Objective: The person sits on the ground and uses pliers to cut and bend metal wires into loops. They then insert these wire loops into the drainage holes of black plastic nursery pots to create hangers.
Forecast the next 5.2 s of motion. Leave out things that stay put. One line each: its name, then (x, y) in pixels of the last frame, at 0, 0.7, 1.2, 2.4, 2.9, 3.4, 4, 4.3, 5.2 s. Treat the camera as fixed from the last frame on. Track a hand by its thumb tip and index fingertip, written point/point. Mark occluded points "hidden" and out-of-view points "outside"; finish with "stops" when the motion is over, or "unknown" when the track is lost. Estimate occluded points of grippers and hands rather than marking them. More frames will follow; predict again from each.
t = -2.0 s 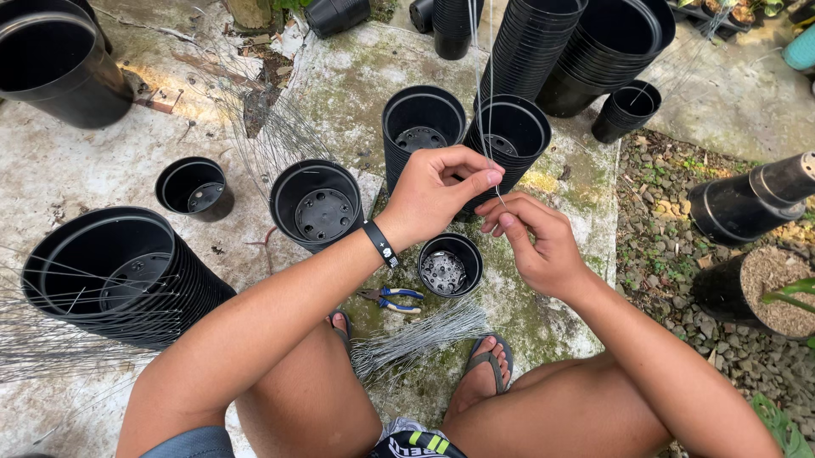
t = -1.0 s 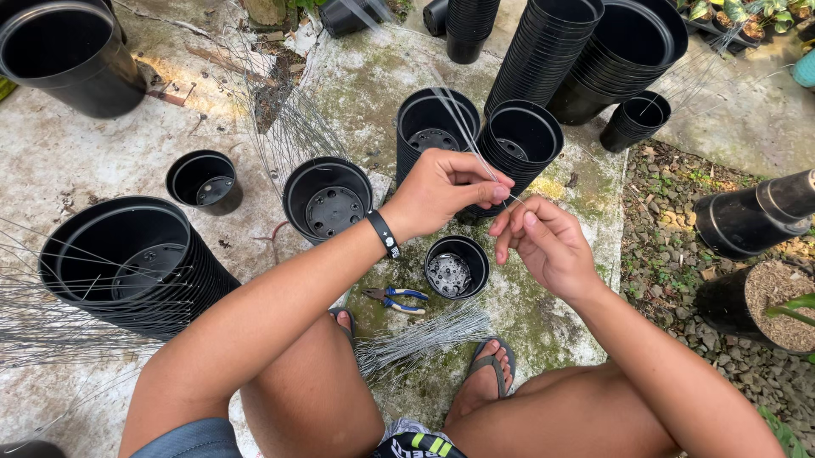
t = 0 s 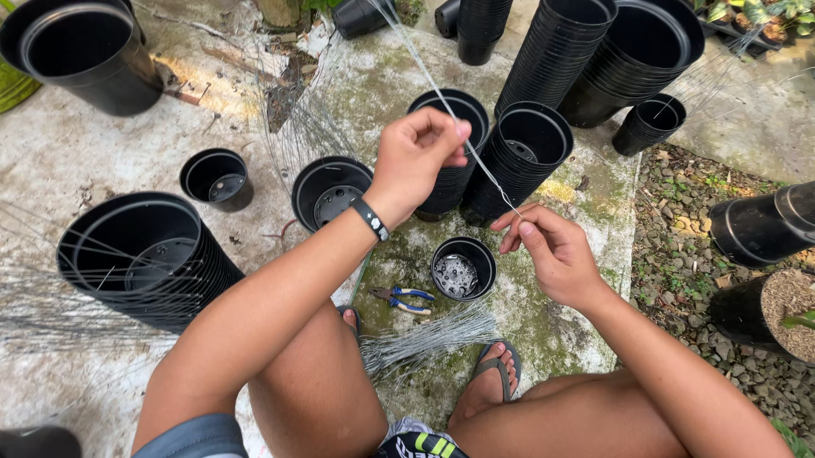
thin metal wire hanger with hook: (469, 145) (440, 152) (423, 157) (411, 178) (335, 182) (387, 160) (420, 144) (420, 160) (450, 251)
blue-handled pliers: (404, 299) (404, 299) (404, 299) (404, 299) (404, 299) (404, 299) (389, 307) (414, 329) (515, 239)
left hand: (462, 122)/(460, 133) (400, 103)/(402, 110) (361, 88)/(366, 92) (331, 96)/(338, 93) (295, 113)/(299, 104) (381, 147)/(386, 150) (414, 156)/(410, 154) (416, 172)/(412, 171) (483, 234)/(481, 235)
right hand: (522, 226)/(512, 238) (530, 256)/(525, 272) (528, 272)/(520, 271) (502, 294)/(494, 299) (471, 305)/(459, 269) (398, 343)/(391, 322) (382, 304)/(386, 281) (406, 331)/(408, 323) (511, 258)/(506, 255)

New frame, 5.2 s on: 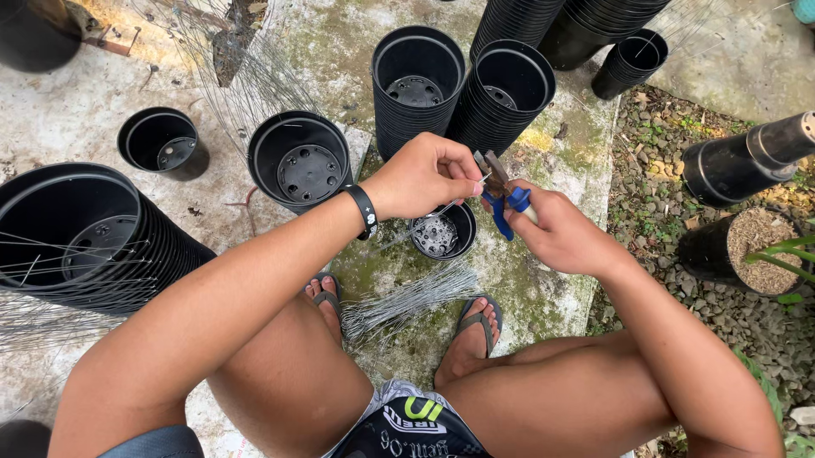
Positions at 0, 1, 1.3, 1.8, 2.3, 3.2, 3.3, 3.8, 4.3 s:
thin metal wire hanger with hook: (443, 209) (443, 213) (443, 213) (439, 219) (432, 204) (479, 183) (480, 185) (489, 174) (490, 172)
blue-handled pliers: (502, 192) (506, 193) (511, 193) (501, 202) (478, 212) (397, 252) stops
right hand: (507, 214)/(501, 210) (505, 214)/(507, 201) (502, 215)/(511, 204) (477, 219)/(489, 216) (477, 230)/(487, 222) (488, 182)/(488, 177) (487, 185)/(490, 183) (504, 172)/(507, 174) (502, 184)/(502, 159)

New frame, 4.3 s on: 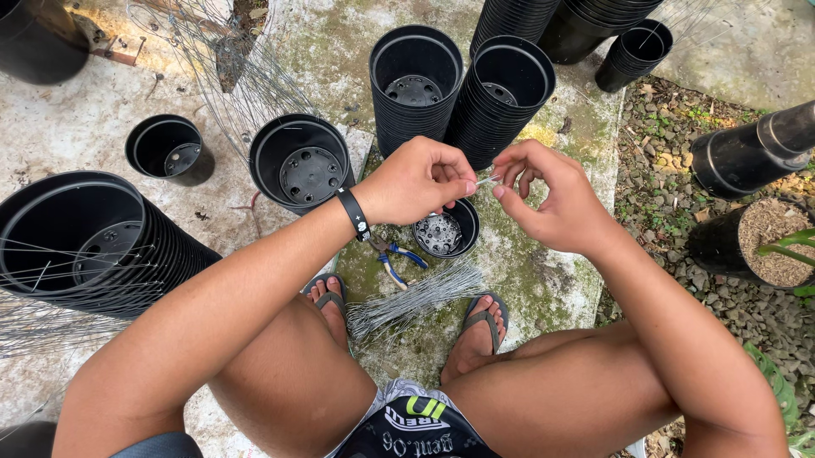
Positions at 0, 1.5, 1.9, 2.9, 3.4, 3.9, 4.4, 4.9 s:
thin metal wire hanger with hook: (484, 181) (495, 168) (507, 170) (481, 155) (476, 162) (477, 159) (484, 158) (477, 166)
left hand: (474, 187)/(473, 192) (490, 173)/(498, 167) (445, 197)/(448, 190) (474, 159)/(462, 114) (471, 188)/(468, 183) (484, 187)/(481, 184) (486, 196)/(488, 187) (479, 194)/(488, 180)
right hand: (496, 193)/(496, 168) (501, 168)/(515, 176) (603, 146)/(609, 153) (488, 202)/(483, 199) (486, 207)/(482, 204) (489, 210)/(485, 204) (491, 221)/(487, 220) (484, 215)/(488, 211)

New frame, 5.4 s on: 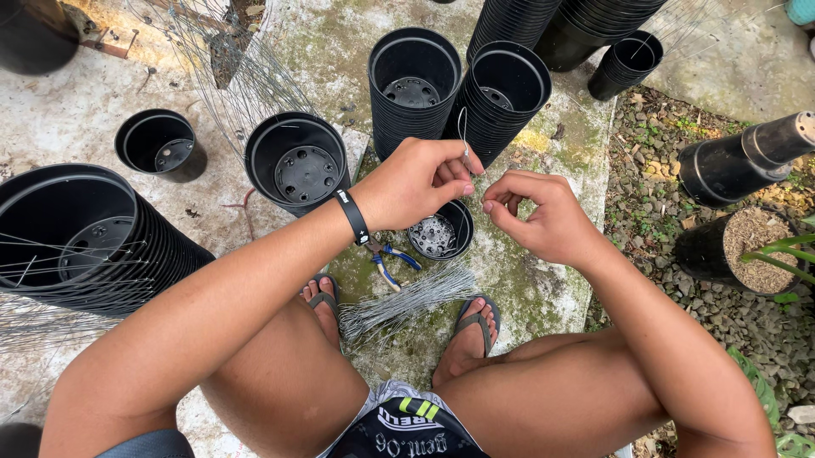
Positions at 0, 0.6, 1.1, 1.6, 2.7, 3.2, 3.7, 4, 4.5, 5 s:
thin metal wire hanger with hook: (469, 160) (479, 158) (491, 166) (497, 188) (505, 186) (504, 172) (511, 186) (514, 166) (507, 170) (500, 175)
left hand: (469, 186)/(476, 173) (466, 180)/(469, 171) (488, 182)/(485, 181) (495, 204)/(489, 202) (507, 202)/(501, 193) (494, 198)/(494, 185) (496, 209)/(505, 205) (496, 193)/(500, 185) (486, 197)/(493, 190) (490, 194)/(493, 180)
right hand: (487, 207)/(487, 202) (505, 204)/(504, 199) (499, 196)/(494, 173) (503, 197)/(499, 189) (503, 175)/(512, 180) (515, 163)/(525, 171) (521, 181)/(528, 183) (510, 190)/(513, 187) (504, 194)/(507, 191) (497, 193)/(501, 190)

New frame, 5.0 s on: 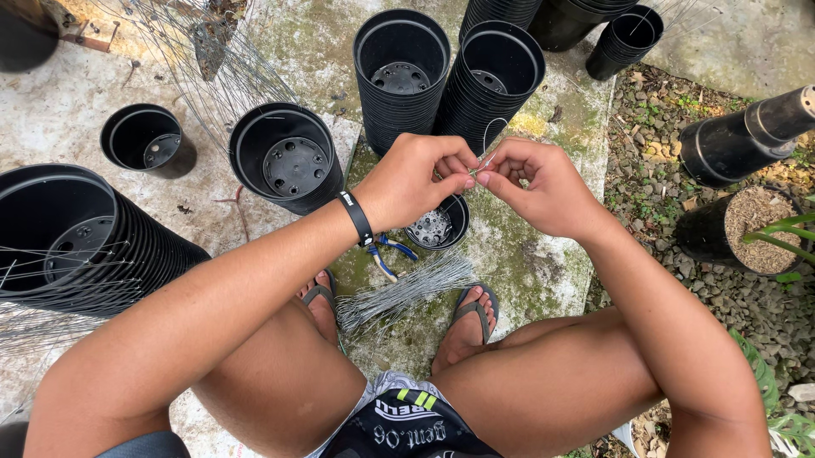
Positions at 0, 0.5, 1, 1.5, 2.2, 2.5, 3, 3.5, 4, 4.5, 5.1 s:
thin metal wire hanger with hook: (481, 162) (482, 154) (481, 146) (422, 108) (383, 99) (382, 91) (377, 91) (455, 115) (478, 155) (508, 162) (466, 120)
left hand: (471, 181)/(474, 167) (473, 178)/(469, 170) (481, 165)/(477, 153) (402, 83)/(406, 86) (345, 57)/(352, 64) (343, 49)/(350, 57) (350, 57)/(356, 55) (438, 119)/(438, 117) (471, 158)/(479, 154) (497, 175)/(511, 148) (459, 120)/(462, 106)
right hand: (480, 180)/(484, 176) (490, 158)/(490, 160) (487, 152)/(487, 153) (490, 194)/(491, 179) (521, 174)/(517, 170) (511, 196)/(507, 194) (497, 206)/(492, 202) (484, 181)/(483, 156) (480, 168)/(477, 155) (513, 172)/(513, 163) (510, 190)/(499, 184)

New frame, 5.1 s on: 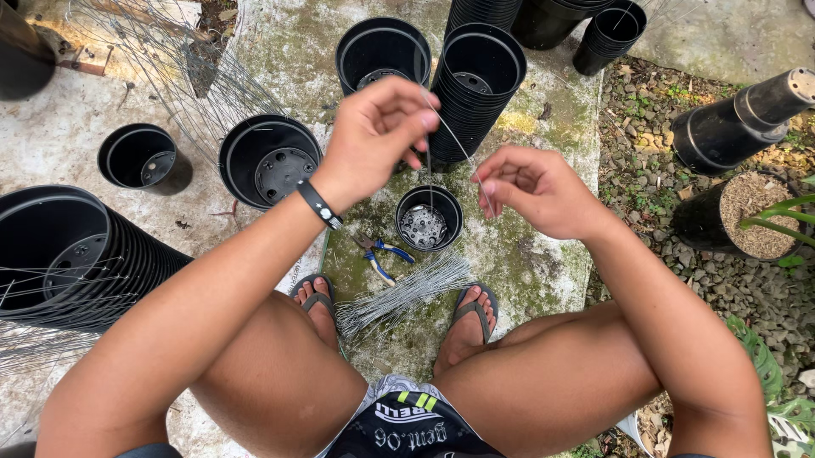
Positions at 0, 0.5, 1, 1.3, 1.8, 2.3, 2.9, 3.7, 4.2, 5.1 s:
thin metal wire hanger with hook: (439, 121) (376, 94) (368, 91) (363, 90) (362, 89) (366, 100) (373, 107) (379, 95) (512, 59) (520, 70)
left hand: (432, 121)/(435, 107) (331, 60)/(344, 56) (316, 56)/(325, 51) (306, 57)/(316, 54) (307, 56)/(319, 53) (316, 61)/(330, 64) (325, 70)/(333, 80) (348, 84)/(358, 58) (406, 280)/(413, 266) (430, 251)/(431, 253)
right hand: (487, 186)/(477, 181) (513, 204)/(495, 211) (525, 205)/(510, 191) (527, 206)/(517, 207) (524, 205)/(513, 206) (500, 239)/(490, 236) (512, 182)/(522, 191) (511, 245)/(509, 246) (610, 134)/(613, 140) (614, 134)/(619, 136)

